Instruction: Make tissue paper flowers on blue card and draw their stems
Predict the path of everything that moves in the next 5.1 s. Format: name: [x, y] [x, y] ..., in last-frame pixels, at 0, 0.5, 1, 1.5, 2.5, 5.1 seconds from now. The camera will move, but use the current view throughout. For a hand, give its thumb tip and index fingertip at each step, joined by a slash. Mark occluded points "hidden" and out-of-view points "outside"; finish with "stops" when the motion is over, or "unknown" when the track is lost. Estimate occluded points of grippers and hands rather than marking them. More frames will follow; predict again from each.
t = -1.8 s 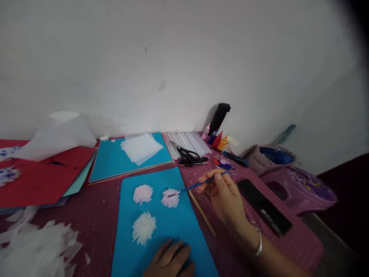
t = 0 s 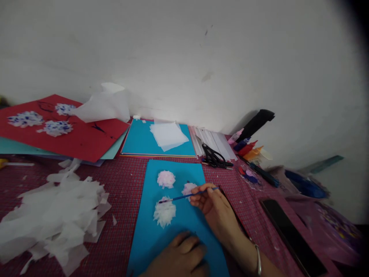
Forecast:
thin blue paintbrush: [189, 195] [186, 200] [187, 205] [187, 210] [193, 210] [274, 171]
left hand: [206, 274]/[204, 267] outside/[204, 269] outside/[204, 269] outside/[203, 271] outside/[207, 272] unknown
right hand: [208, 187]/[203, 190] [205, 191]/[200, 194] [209, 196]/[202, 200] [210, 204]/[202, 208] [210, 197]/[203, 200] [284, 168]/[274, 167]

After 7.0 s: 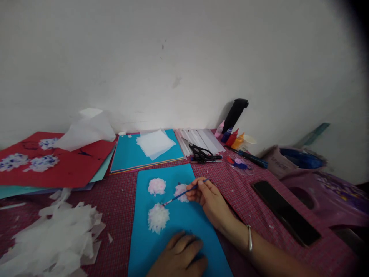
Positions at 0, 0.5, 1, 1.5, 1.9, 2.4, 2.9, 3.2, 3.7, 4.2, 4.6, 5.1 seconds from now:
thin blue paintbrush: [186, 192] [183, 191] [190, 192] [188, 192] [190, 193] [193, 195] [189, 198] [188, 199] [185, 204] [182, 209] [180, 211] [180, 207]
left hand: [205, 267]/[205, 261] [206, 267]/[206, 260] [203, 269]/[205, 261] [203, 271]/[207, 261] outside/[206, 259] outside/[208, 261] outside/[208, 261] outside/[207, 264] outside/[206, 267] outside/[205, 268] stops
right hand: [199, 180]/[195, 184] [196, 180]/[192, 184] [205, 177]/[200, 180] [203, 177]/[198, 181] [203, 177]/[198, 181] [203, 177]/[197, 183] [200, 181]/[195, 185] [201, 182]/[197, 185] [196, 186]/[193, 189] [194, 192]/[190, 198] [193, 196]/[188, 201] [197, 196]/[190, 198]

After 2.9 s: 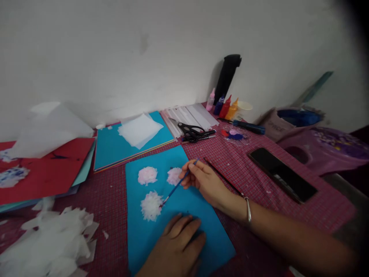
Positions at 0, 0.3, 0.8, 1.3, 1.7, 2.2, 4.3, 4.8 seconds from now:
thin blue paintbrush: [179, 183] [178, 185] [175, 191] [171, 197] [169, 199] [168, 196] [249, 124] [249, 126]
right hand: [189, 164]/[185, 169] [190, 165]/[187, 169] [185, 170]/[182, 174] [183, 177]/[178, 184] [182, 182]/[176, 189] [184, 181]/[177, 186] [264, 117]/[254, 120] [265, 116]/[256, 121]

